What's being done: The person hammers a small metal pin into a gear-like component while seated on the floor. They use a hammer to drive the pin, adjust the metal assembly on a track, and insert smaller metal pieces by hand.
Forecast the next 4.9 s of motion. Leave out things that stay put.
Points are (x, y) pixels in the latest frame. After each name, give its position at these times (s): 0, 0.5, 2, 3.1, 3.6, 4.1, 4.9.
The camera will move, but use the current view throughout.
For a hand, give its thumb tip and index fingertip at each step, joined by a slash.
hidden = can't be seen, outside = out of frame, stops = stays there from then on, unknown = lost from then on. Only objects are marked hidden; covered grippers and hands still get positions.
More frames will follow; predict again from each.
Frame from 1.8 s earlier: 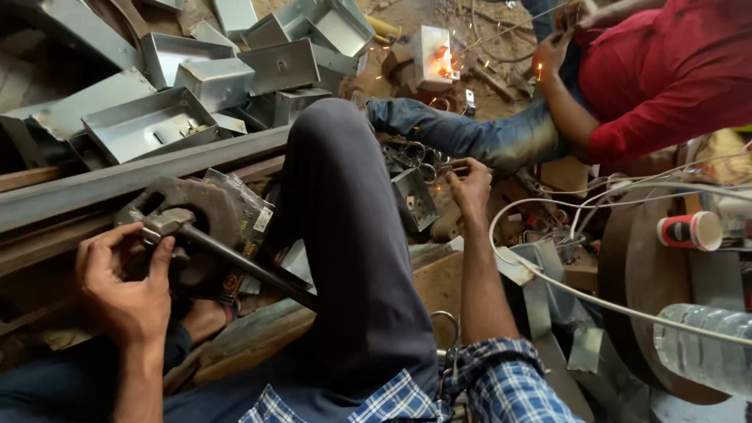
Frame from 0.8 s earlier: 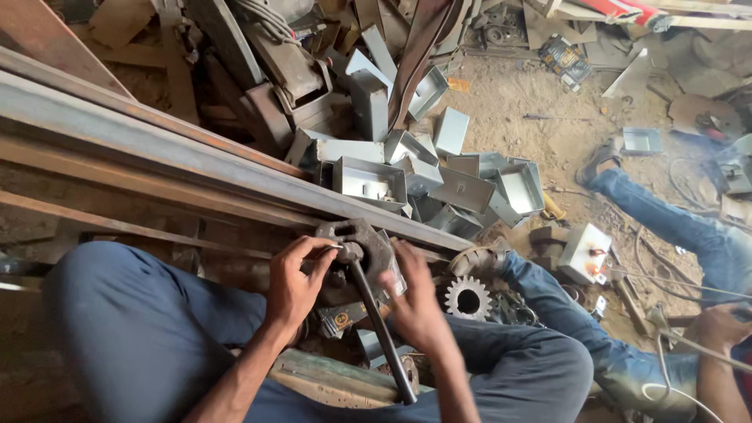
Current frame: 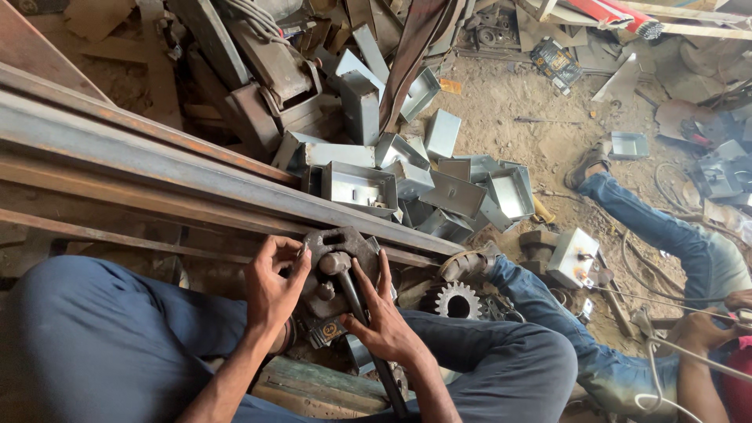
ball-peen hammer: (355, 305) (355, 303) (355, 305) (355, 304) (355, 304) (356, 304) (370, 304)
left hand: (308, 251)/(300, 248) (315, 252)/(300, 234) (322, 258)/(305, 234) (324, 258)/(307, 237) (325, 258)/(308, 236) (325, 258)/(307, 236) (321, 262)/(301, 238)
right hand: (338, 317)/(354, 261) (339, 316)/(355, 259) (338, 315)/(353, 259) (337, 315)/(353, 260) (337, 316)/(353, 261) (338, 315)/(354, 260) (367, 315)/(370, 278)

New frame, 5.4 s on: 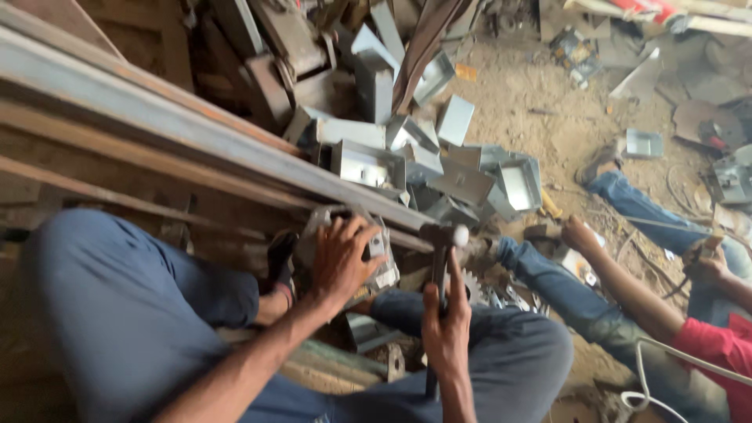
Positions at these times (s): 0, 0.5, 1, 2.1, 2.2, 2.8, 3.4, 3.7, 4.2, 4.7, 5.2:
ball-peen hammer: (439, 280) (420, 273) (398, 272) (399, 273) (399, 274) (401, 274) (397, 278) (398, 278) (398, 276) (399, 275) (399, 282)
left hand: (387, 261)/(379, 230) (386, 265)/(365, 213) (397, 279)/(336, 199) (388, 289)/(371, 232) (382, 285)/(367, 231) (373, 256)/(362, 220) (353, 297)/(348, 250) (353, 293)/(351, 253) (359, 299)/(354, 256) (361, 292)/(355, 252) (372, 283)/(353, 250)
right hand: (429, 283)/(453, 249) (410, 277)/(417, 237) (396, 276)/(397, 236) (392, 282)/(399, 241) (394, 282)/(399, 241) (394, 282)/(399, 240) (390, 285)/(395, 243) (391, 285)/(396, 244) (393, 285)/(397, 243) (392, 285)/(398, 243) (392, 289)/(399, 249)

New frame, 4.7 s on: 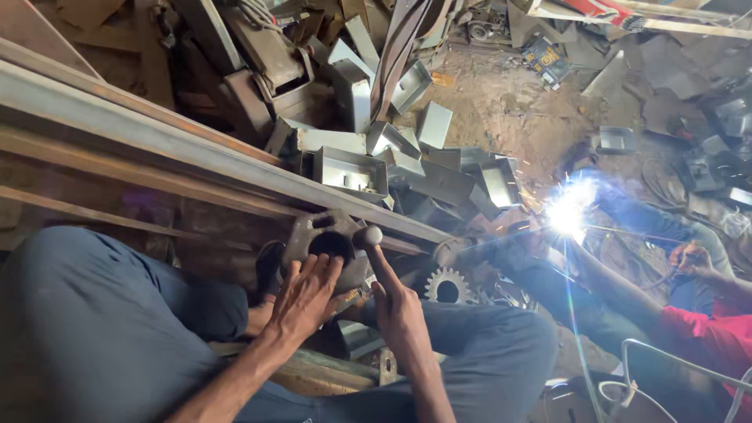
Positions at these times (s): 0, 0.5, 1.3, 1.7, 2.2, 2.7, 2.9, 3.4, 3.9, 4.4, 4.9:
ball-peen hammer: (381, 276) (381, 283) (383, 283) (380, 282) (384, 276) (376, 273) (370, 272) (394, 271) (416, 275) (414, 273) (410, 274)
left hand: (346, 296)/(337, 257) (356, 286)/(336, 255) (361, 292)/(350, 256) (360, 289)/(352, 259) (354, 279)/(348, 265) (352, 272)/(346, 265) (350, 275)/(348, 264) (356, 254)/(349, 226) (358, 241)/(358, 226) (355, 265)/(362, 254) (357, 265)/(360, 256)
right hand: (375, 287)/(379, 245) (374, 290)/(379, 251) (374, 290)/(378, 251) (373, 291)/(377, 250) (378, 283)/(379, 243) (379, 277)/(377, 234) (366, 283)/(361, 241) (385, 279)/(405, 244) (408, 275)/(429, 245) (405, 273)/(428, 244) (402, 275)/(421, 244)

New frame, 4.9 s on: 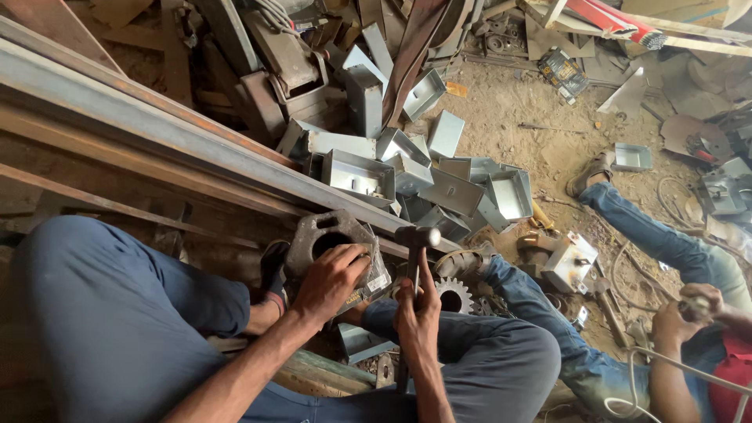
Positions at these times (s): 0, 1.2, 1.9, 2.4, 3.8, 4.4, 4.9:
ball-peen hammer: (414, 280) (410, 261) (401, 270) (422, 278) (427, 260) (407, 277) (413, 284)
left hand: (361, 267)/(365, 259) (371, 280)/(335, 208) (378, 279)/(337, 207) (364, 242)/(362, 238) (362, 287)/(325, 210) (367, 256)/(335, 206) (370, 252)/(363, 238)
right hand: (406, 280)/(426, 251) (400, 263)/(407, 224) (385, 265)/(395, 231) (417, 273)/(433, 249) (407, 262)/(416, 225) (393, 277)/(419, 243) (404, 286)/(428, 257)

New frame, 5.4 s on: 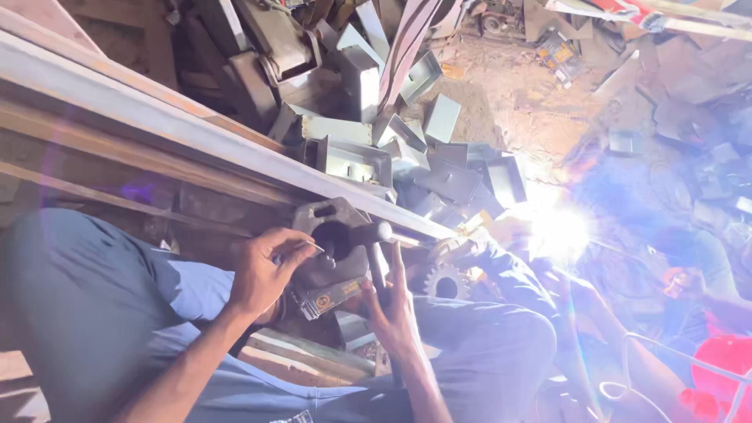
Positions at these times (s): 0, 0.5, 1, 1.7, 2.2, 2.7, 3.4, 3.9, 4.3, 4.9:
small metal tab with hole: (316, 247) (308, 225) (311, 217) (322, 233) (350, 263) (349, 267) (434, 250) (609, 347) (592, 348) hidden
left hand: (310, 251)/(309, 242) (313, 228)/(309, 222) (313, 224)/(308, 214) (320, 238)/(322, 227) (344, 269)/(350, 258) (345, 271)/(346, 253) (364, 287)/(370, 234) (357, 290)/(374, 232) (352, 285)/(367, 228) (334, 290)/(342, 232)
right hand: (368, 284)/(403, 244) (362, 282)/(388, 237) (360, 279)/(382, 239) (364, 275)/(378, 243) (374, 270)/(378, 241) (350, 279)/(356, 267) (427, 257)/(434, 256) (601, 357)/(612, 352) (576, 350)/(595, 349) (440, 289)/(455, 260)

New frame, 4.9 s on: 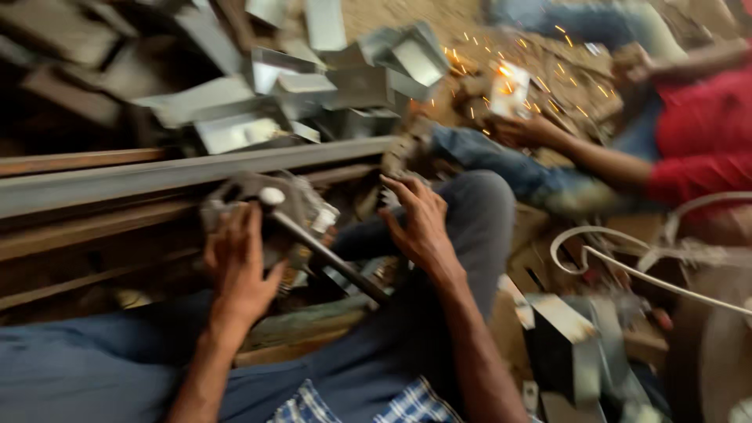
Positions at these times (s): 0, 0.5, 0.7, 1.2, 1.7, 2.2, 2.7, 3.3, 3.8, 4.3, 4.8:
ball-peen hammer: (313, 244) (313, 244) (313, 244) (313, 244) (313, 244) (313, 244) (327, 233) (332, 228) (329, 230) stops
small metal tab with hole: hidden hidden hidden hidden hidden (279, 205) (227, 212) (243, 182) (250, 184) stops
left hand: (286, 263)/(252, 207) (288, 266)/(257, 204) (290, 264)/(256, 201) (290, 265)/(258, 201) (293, 259)/(258, 194) (277, 225)/(264, 194) (232, 216)/(226, 207) (248, 182)/(239, 176) (252, 190)/(245, 182) (256, 193)/(248, 186) (257, 191)/(251, 188)
right hand: (380, 211)/(381, 175) (283, 122)/(278, 111) (294, 118)/(297, 122) (300, 126)/(285, 123) (281, 113)/(279, 105) (288, 211)/(281, 199) (301, 236)/(289, 179) (305, 226)/(298, 187) stops

